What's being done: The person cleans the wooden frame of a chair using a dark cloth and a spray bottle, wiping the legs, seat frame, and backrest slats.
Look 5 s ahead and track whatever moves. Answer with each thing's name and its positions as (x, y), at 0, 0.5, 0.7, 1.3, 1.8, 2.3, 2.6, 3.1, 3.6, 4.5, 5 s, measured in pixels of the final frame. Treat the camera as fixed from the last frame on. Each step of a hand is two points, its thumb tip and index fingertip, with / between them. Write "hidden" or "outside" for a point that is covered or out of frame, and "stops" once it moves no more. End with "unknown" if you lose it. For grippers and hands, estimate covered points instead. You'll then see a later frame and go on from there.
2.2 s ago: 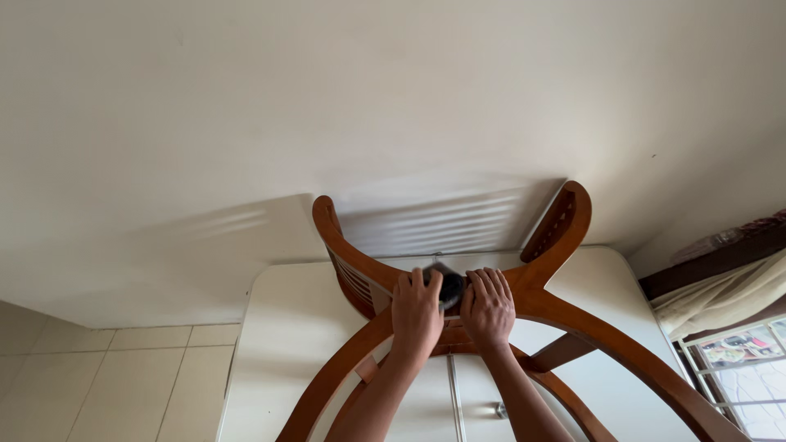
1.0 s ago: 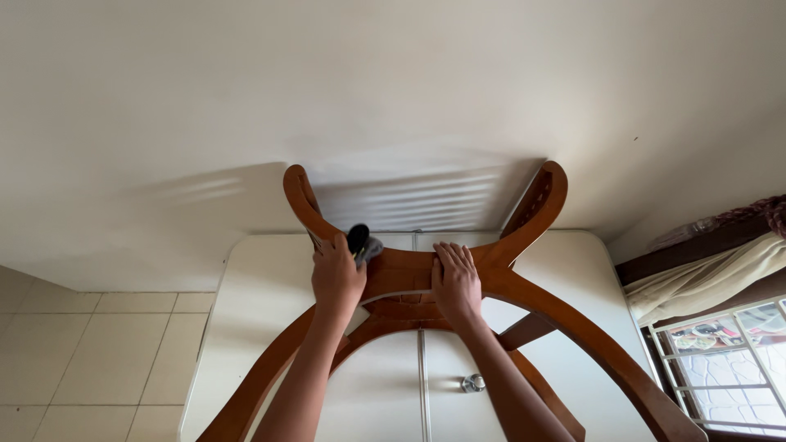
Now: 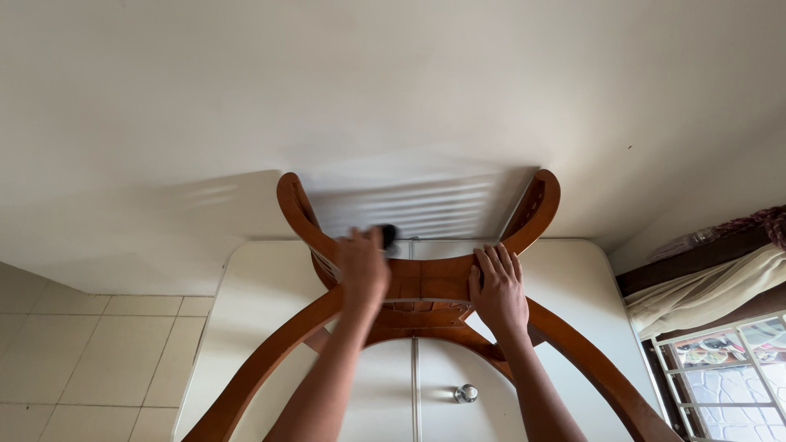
dark cleaning cloth pad: (387, 239) (411, 287) (367, 257) (451, 289) (362, 235) (431, 296) (361, 268) (457, 274) (356, 254) (402, 269) (438, 263)
left hand: (374, 249)/(371, 233) (398, 309)/(393, 280) (368, 275)/(351, 255) (436, 307)/(438, 278) (357, 252)/(343, 234) (415, 316)/(418, 282) (359, 287)/(339, 259) (433, 291)/(436, 261) (356, 271)/(339, 248) (394, 288)/(379, 262) (422, 283)/(422, 257)

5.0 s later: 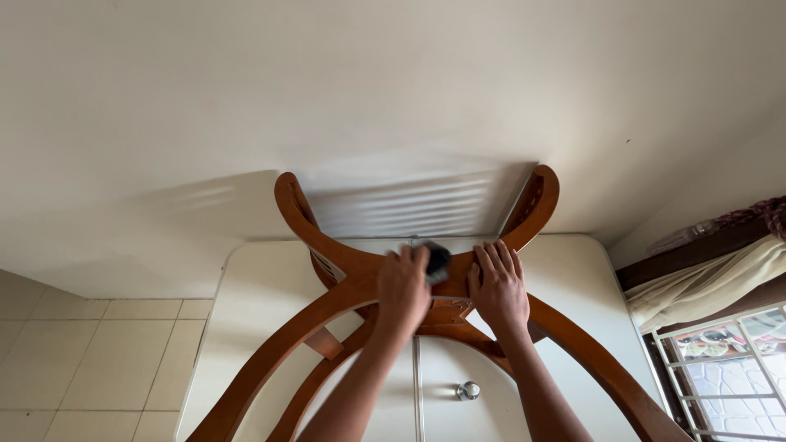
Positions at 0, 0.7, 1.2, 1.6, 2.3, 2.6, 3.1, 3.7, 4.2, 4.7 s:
dark cleaning cloth pad: (436, 262) (369, 241) (424, 296) (350, 241) (410, 297) (349, 264) (456, 271) (348, 277) (406, 277) (368, 249)
left hand: (420, 282)/(420, 256) (357, 255)/(349, 234) (409, 318)/(408, 281) (352, 259)/(334, 240) (397, 311)/(391, 281) (352, 281)/(327, 261) (438, 281)/(437, 258) (353, 293)/(328, 276) (393, 290)/(396, 262) (357, 264)/(353, 238)
right hand: (476, 264)/(481, 246) (477, 263)/(481, 246) (478, 264)/(482, 246) (479, 263)/(483, 245) (477, 263)/(481, 245) (477, 263)/(482, 244) (478, 264)/(482, 245) (462, 265)/(481, 244) (438, 301)/(452, 251) (394, 303)/(418, 246)

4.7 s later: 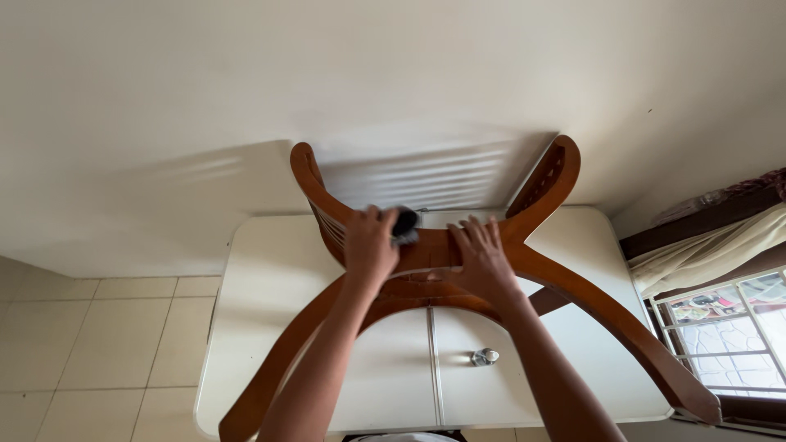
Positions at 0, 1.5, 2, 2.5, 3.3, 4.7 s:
dark cleaning cloth pad: (404, 225) (364, 192) (382, 221) (426, 231) (432, 245) (404, 237)
left hand: (392, 240)/(389, 213) (347, 205)/(349, 182) (373, 240)/(368, 209) (413, 253)/(412, 223) (414, 264)/(411, 236) (402, 255)/(384, 234)
right hand: (430, 278)/(453, 222) (420, 276)/(445, 226) (421, 275)/(446, 227) (425, 274)/(447, 226) (428, 276)/(450, 224) (482, 274)/(503, 230)

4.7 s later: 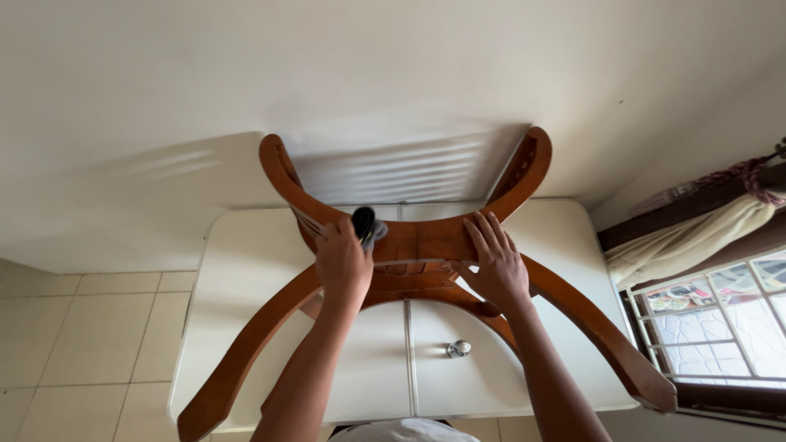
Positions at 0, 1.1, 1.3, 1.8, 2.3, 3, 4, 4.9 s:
wooden chair: (408, 262) (408, 262) (408, 262) (408, 262) (408, 262) (408, 262) (414, 259) (397, 246)
dark cleaning cloth pad: (367, 227) (425, 360) (422, 386) (425, 379) (423, 366) stops
left hand: (367, 246)/(347, 225) (412, 376)/(413, 347) (404, 391)/(417, 368) (409, 408)/(426, 374) (315, 343)/(305, 328) (317, 293)/(306, 270) (306, 271)/(312, 281) (293, 179)/(285, 194)
right hand: (448, 264)/(469, 219) (470, 366)/(463, 353) (468, 400)/(463, 390) (440, 421)/(443, 390) (504, 341)/(496, 327) (509, 289)/(523, 277) (528, 272)/(524, 266) (518, 186)/(516, 189)

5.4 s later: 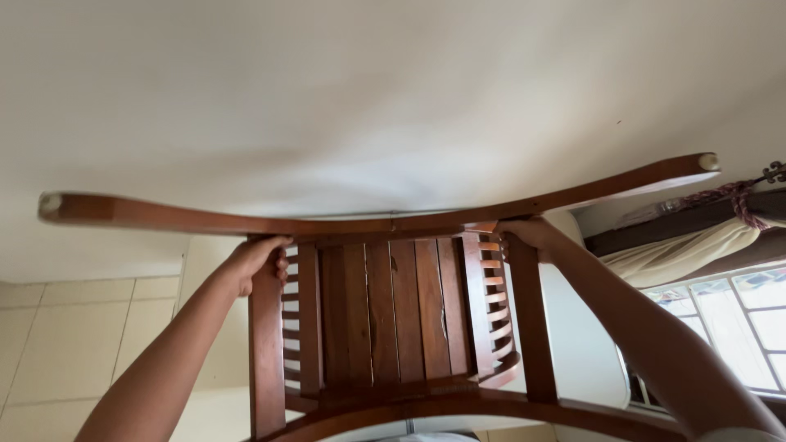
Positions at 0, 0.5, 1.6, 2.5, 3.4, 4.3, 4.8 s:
left hand: (292, 238)/(280, 254) (295, 225)/(288, 239) (290, 214)/(263, 215) (364, 423)/(373, 419) (342, 389)/(353, 404) (340, 395)/(329, 392) (341, 403)/(327, 396)
right hand: (494, 230)/(497, 235) (485, 214)/(488, 221) (475, 208)/(499, 213) (454, 382)/(442, 380) (455, 374)/(478, 377) (459, 374)/(481, 359) (470, 373)/(475, 367)

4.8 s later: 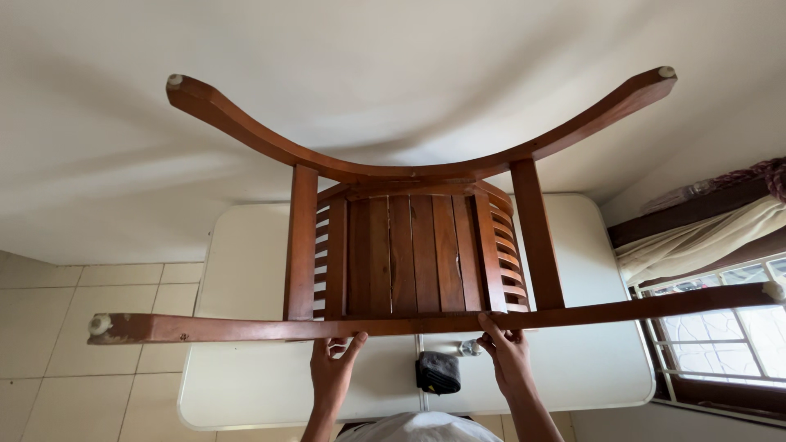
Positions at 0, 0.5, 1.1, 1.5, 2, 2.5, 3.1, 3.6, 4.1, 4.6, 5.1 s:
small clear spray bottle: (468, 347) (468, 347) (469, 344) (459, 359) (421, 310) (406, 320) (411, 286) (364, 317) (336, 345) (328, 374) (367, 412)
left hand: (364, 335)/(351, 333) (388, 356)/(385, 367) (442, 368)/(439, 359) (440, 363)/(440, 361) (389, 305)/(392, 289) (390, 272)/(396, 262) (392, 293)/(408, 278) (365, 319)/(366, 298) (343, 344)/(343, 320) (329, 372)/(335, 338) (362, 400)/(366, 360)
right hand: (487, 322)/(492, 320) (484, 347)/(490, 342) (459, 349)/(473, 331) (455, 365)/(466, 345) (432, 306)/(424, 265) (421, 303)/(396, 288) (398, 301)/(425, 240) (363, 320)/(367, 268) (335, 337)/(348, 294) (327, 349)/(349, 309) (357, 373)/(379, 336)

